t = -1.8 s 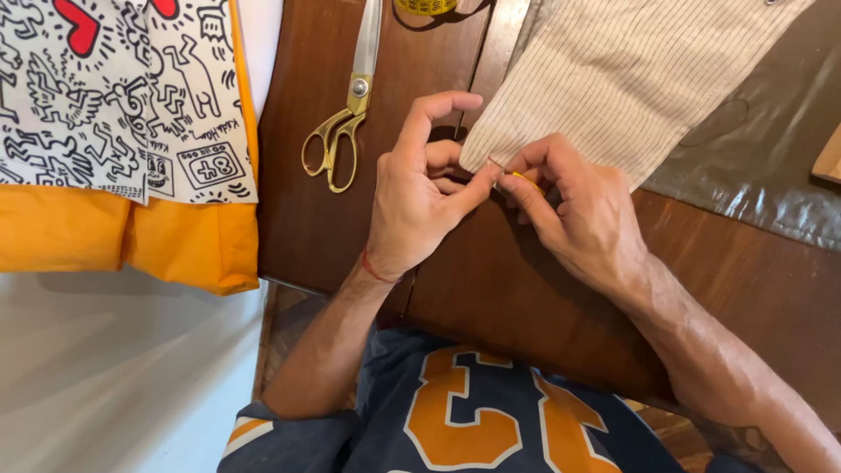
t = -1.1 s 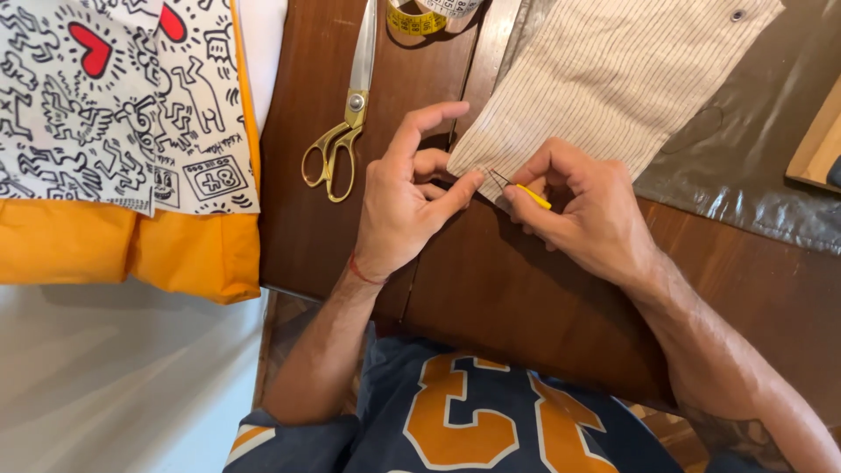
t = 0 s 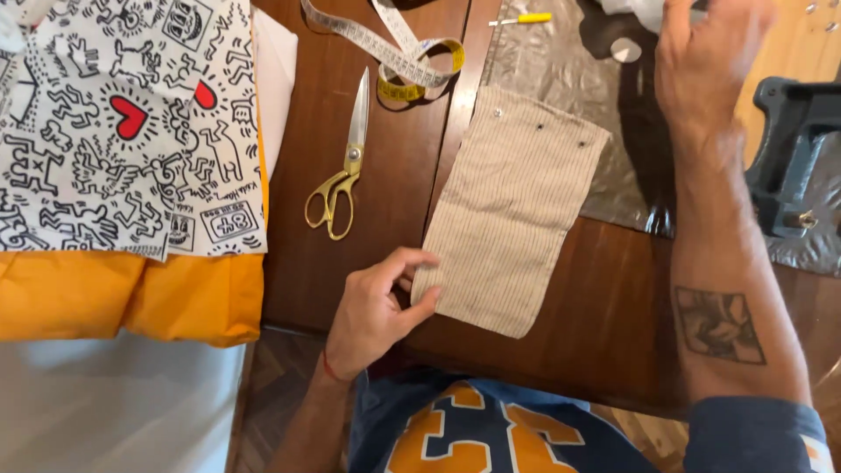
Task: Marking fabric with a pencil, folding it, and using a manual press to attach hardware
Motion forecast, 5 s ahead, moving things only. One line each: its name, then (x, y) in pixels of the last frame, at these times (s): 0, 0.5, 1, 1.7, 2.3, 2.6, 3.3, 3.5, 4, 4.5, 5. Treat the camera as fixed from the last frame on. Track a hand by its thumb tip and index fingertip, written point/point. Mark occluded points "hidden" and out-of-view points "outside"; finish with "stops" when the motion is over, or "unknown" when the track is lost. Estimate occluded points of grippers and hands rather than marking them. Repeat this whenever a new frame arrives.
beige striped fabric piece: (510, 213) (502, 210) (503, 210) (478, 198) (476, 231) (497, 361) (517, 427) (511, 440) (559, 460) outside (643, 430)
left hand: (440, 291)/(438, 266) (426, 298)/(419, 271) (421, 295)/(414, 273) (401, 288)/(378, 252) (428, 333)/(407, 315) (488, 471)/outside outside outside outside outside outside

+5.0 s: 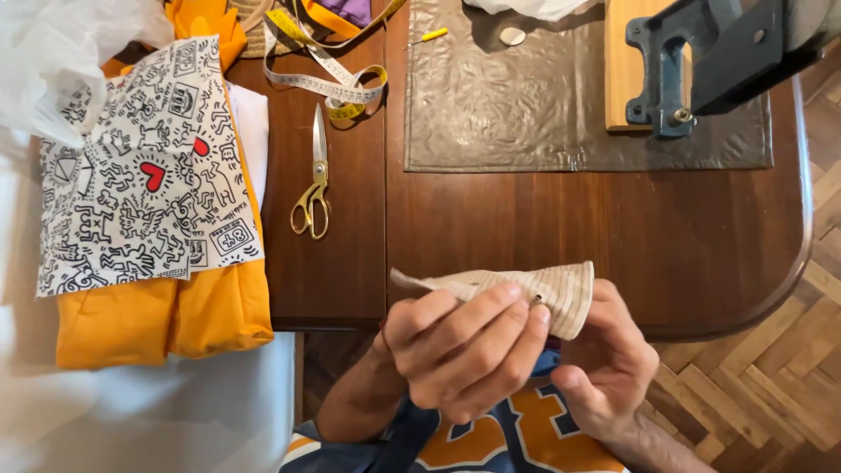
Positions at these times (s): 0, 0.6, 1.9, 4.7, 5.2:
beige striped fabric piece: (519, 292) (524, 260) (611, 191) (618, 165) (618, 165)
metal lever of the hand press: (815, 20) (815, 20) (815, 20) hidden (840, 181)
left hand: (530, 340)/(541, 314) (547, 348)/(546, 295) (681, 110)/(668, 117) (685, 45)/(677, 41) outside/(664, 17)
right hand: (567, 380)/(557, 305) (554, 269)/(547, 260) (697, 107)/(695, 128) unknown

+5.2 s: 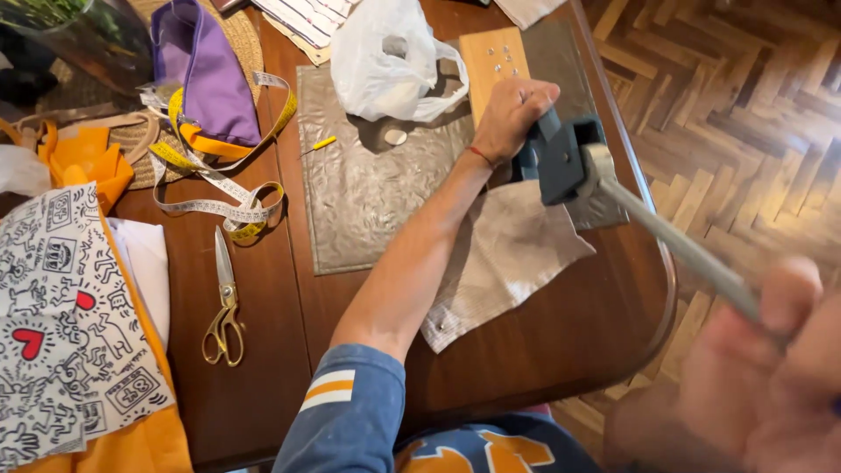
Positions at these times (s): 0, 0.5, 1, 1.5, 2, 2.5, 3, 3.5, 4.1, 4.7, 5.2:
beige striped fabric piece: (513, 256) (513, 256) (513, 256) (501, 273) (467, 314) (407, 288) (356, 332) (374, 321) (383, 261) (389, 263) (358, 275)
metal lever of the hand press: (683, 247) (677, 236) (636, 62) (625, 72) (625, 72) (625, 72) (625, 72) hidden hidden hidden hidden
small metal eyelet: hidden hidden hidden hidden hidden hidden (500, 262) (467, 272) (435, 282) hidden hidden
left hand: (551, 94)/(524, 109) (557, 82)/(530, 105) (565, 78)/(548, 104) (528, 213)/(513, 214) (452, 291)/(433, 265) (312, 254)/(314, 241) (284, 241)/(280, 225) (403, 275)/(392, 271) (385, 251)/(394, 266) (399, 261)/(397, 261) (387, 258)/(393, 253)
right hand: outside/(837, 409) (776, 340)/(787, 353) (672, 13)/(666, 1) (577, 228)/(583, 219) (546, 234)/(548, 240) (531, 229)/(539, 221) (503, 264)/(501, 258) (421, 260)/(423, 264) (426, 258)/(422, 264) (424, 259)/(424, 257) (410, 98)/(401, 97)

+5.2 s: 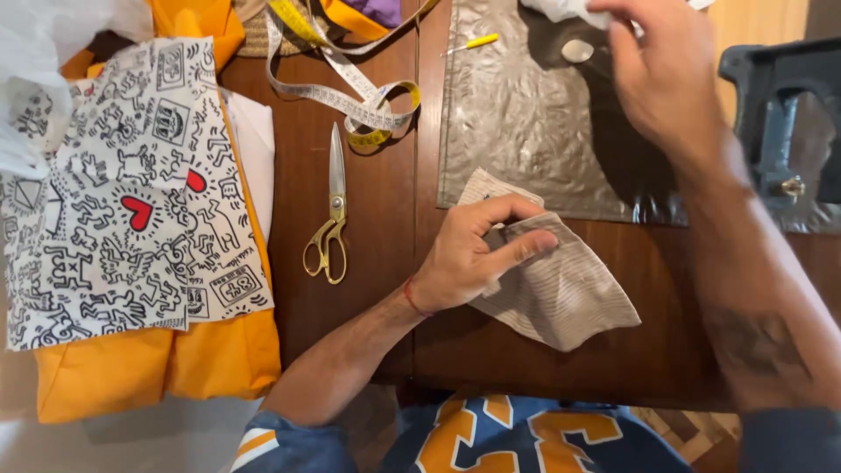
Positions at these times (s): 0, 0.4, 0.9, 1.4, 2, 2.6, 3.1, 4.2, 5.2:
beige striped fabric piece: (552, 279) (528, 268) (469, 220) (463, 217) (466, 220) (470, 220) (464, 215) (466, 223) (469, 223)
small metal eyelet: hidden hidden hidden (741, 161) hidden hidden hidden (553, 174) hidden
left hand: (551, 241)/(552, 234) (506, 202)/(507, 186) (446, 159)/(449, 147) (547, 293)/(567, 269) (549, 184)/(547, 124) (546, 164)/(538, 159) (543, 165)/(552, 146) (554, 181)/(553, 160) (558, 182)/(557, 165)
right hand: (619, 22)/(605, 18) outside (611, 9)/(618, 16) (725, 160)/(742, 165) (612, 171)/(618, 171) (594, 166)/(603, 170) (586, 173)/(602, 170) (558, 176)/(564, 167) (569, 173)/(588, 153)

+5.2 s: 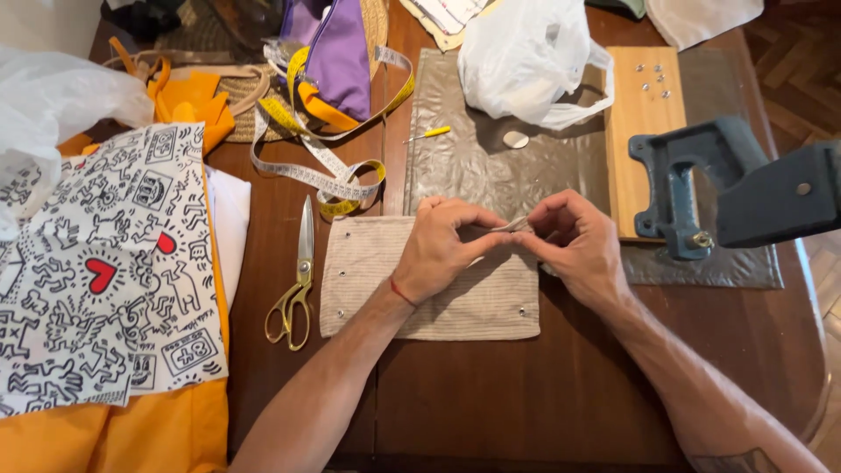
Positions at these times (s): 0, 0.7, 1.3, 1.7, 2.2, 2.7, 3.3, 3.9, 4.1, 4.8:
beige striped fabric piece: (431, 282) (442, 275) (425, 251) (429, 248) (431, 251) (438, 251) (437, 250) (431, 248) (429, 251) (498, 298)
left hand: (509, 240)/(507, 226) (508, 233)/(510, 227) (526, 292)/(537, 289) (529, 292)/(537, 295) (531, 298)/(535, 296) (549, 294)/(542, 303) (543, 300)/(543, 299) (541, 290)/(534, 300) (531, 292)/(527, 305) (514, 271)/(515, 260)
right hand: (519, 235)/(533, 216) (525, 238)/(528, 229) (561, 292)/(548, 282) (563, 298)/(550, 286) (558, 306)/(553, 295) (565, 309)/(559, 307) (545, 319)/(561, 303) (538, 324)/(553, 300) (608, 351)/(561, 300) (547, 286)/(571, 250)

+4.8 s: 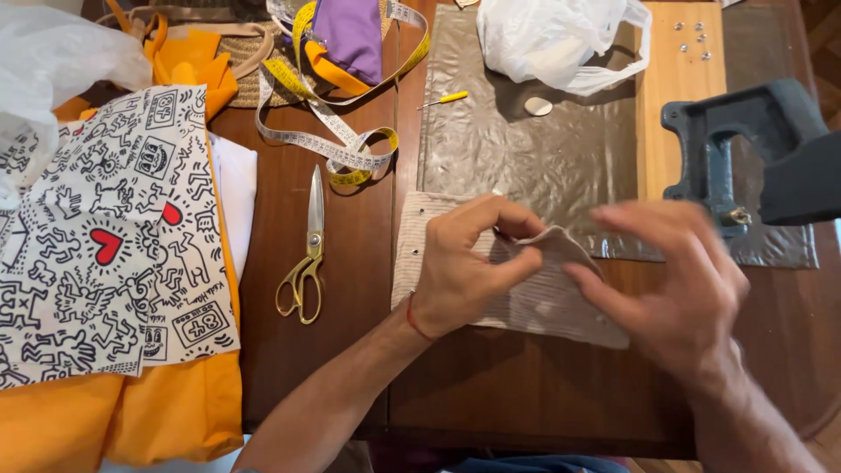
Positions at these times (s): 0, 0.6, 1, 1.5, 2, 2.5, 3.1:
beige striped fabric piece: (519, 279) (638, 333) (666, 371) (685, 459) (645, 370) (680, 281) (681, 272)
left hand: (537, 250)/(539, 238) (637, 434)/(644, 400) (688, 469)/(699, 415) (736, 439)/(738, 406) (703, 335)/(702, 319) (725, 206)/(717, 201) (733, 211)/(722, 171)
right hand: (571, 265)/(601, 228) (634, 356)/(620, 330) (664, 367)/(663, 366) (764, 412)/(733, 406) (709, 316)/(692, 318) (752, 214)/(743, 229) (748, 206)/(744, 204)

